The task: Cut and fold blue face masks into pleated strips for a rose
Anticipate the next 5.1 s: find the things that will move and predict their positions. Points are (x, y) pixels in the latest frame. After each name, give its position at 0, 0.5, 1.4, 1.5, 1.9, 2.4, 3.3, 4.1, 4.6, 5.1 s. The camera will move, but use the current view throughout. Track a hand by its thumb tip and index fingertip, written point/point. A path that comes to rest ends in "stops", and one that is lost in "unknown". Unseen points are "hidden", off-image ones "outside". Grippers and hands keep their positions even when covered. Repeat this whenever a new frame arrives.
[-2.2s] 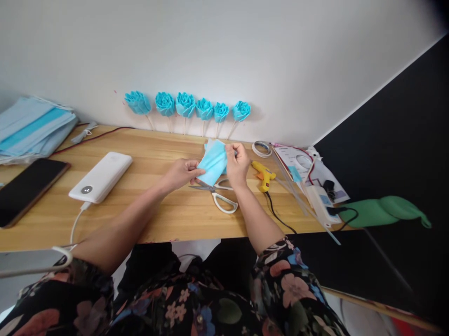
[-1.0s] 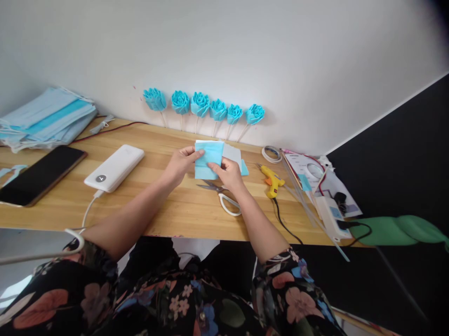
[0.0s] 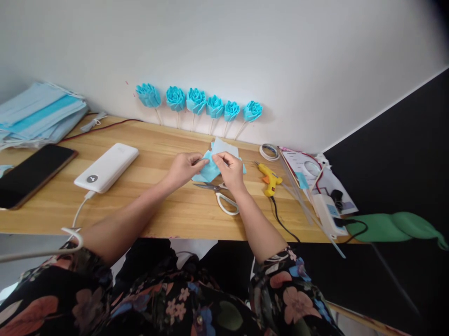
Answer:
blue face mask piece: (208, 168) (214, 164) (212, 164) (213, 163) (219, 161) (218, 168) (209, 169) (221, 167) (205, 170) (209, 170)
left hand: (208, 161)/(202, 168) (210, 163)/(206, 165) (212, 165)/(207, 165) (211, 167)/(207, 168) (212, 170)/(209, 172) (217, 181)/(210, 182) (212, 169)/(208, 170) (216, 179)/(210, 181) (208, 156)/(210, 157) (212, 167)/(208, 168)
right hand: (213, 155)/(213, 161) (224, 150)/(221, 156) (223, 151)/(221, 157) (226, 149)/(223, 156) (236, 145)/(231, 152) (231, 147)/(226, 153) (219, 153)/(217, 159) (234, 146)/(230, 153) (217, 154)/(214, 160) (221, 152)/(218, 158)

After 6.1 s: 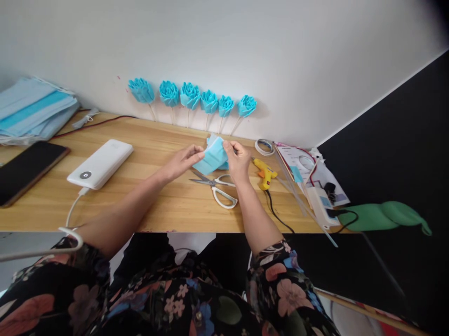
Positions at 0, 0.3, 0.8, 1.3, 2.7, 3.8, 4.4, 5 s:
blue face mask piece: (212, 157) (202, 163) (215, 159) (219, 158) (211, 156) (197, 148) (197, 152) (201, 161)
left hand: (207, 155)/(204, 157) (209, 158)/(205, 161) (212, 165)/(205, 169) (212, 168)/(202, 175) (206, 151)/(207, 153) (196, 141)/(196, 145) (196, 141)/(196, 143) (205, 151)/(204, 153)
right hand: (224, 141)/(222, 148) (207, 151)/(205, 158) (228, 139)/(224, 147) (233, 137)/(230, 147) (226, 140)/(223, 149) (202, 155)/(208, 163) (202, 153)/(213, 166) (208, 150)/(213, 159)

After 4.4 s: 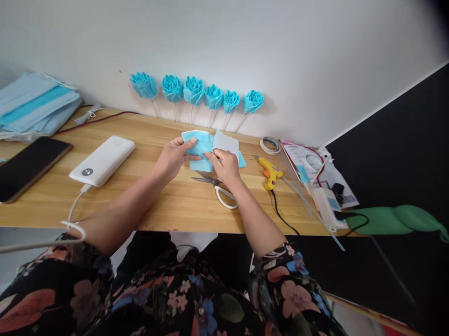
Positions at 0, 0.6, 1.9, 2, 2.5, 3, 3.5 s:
blue face mask piece: (200, 149) (204, 159) (211, 158) (214, 156) (219, 154) (220, 154) (216, 152)
left hand: (199, 138)/(199, 140) (208, 148)/(207, 151) (213, 159)/(208, 160) (214, 160)/(207, 161) (214, 162)/(203, 164) (217, 165)/(203, 166) (206, 146)/(204, 141)
right hand: (204, 151)/(216, 165) (211, 147)/(216, 157) (214, 145)/(219, 155) (222, 141)/(223, 151) (231, 137)/(230, 145) (232, 138)/(229, 146) (228, 139)/(227, 148)

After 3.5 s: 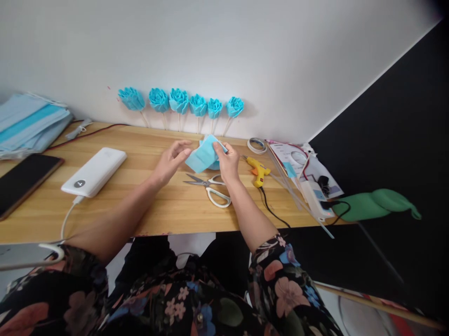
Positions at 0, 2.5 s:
blue face mask piece: (204, 155) (199, 166)
right hand: (214, 142)/(215, 150) (206, 148)/(211, 160)

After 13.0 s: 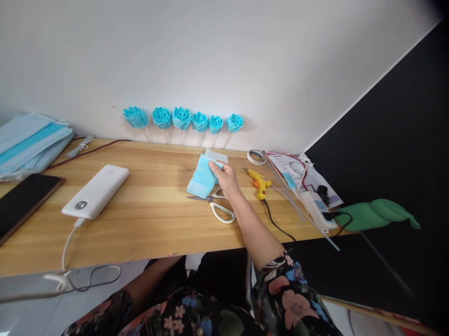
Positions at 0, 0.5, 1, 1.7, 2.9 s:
blue face mask piece: (203, 176) (204, 177) (203, 177) (199, 174) (192, 166)
right hand: (210, 162)/(218, 173) (211, 161)/(218, 173) (210, 162)/(216, 173) (199, 160)/(208, 171) (196, 171)/(198, 174)

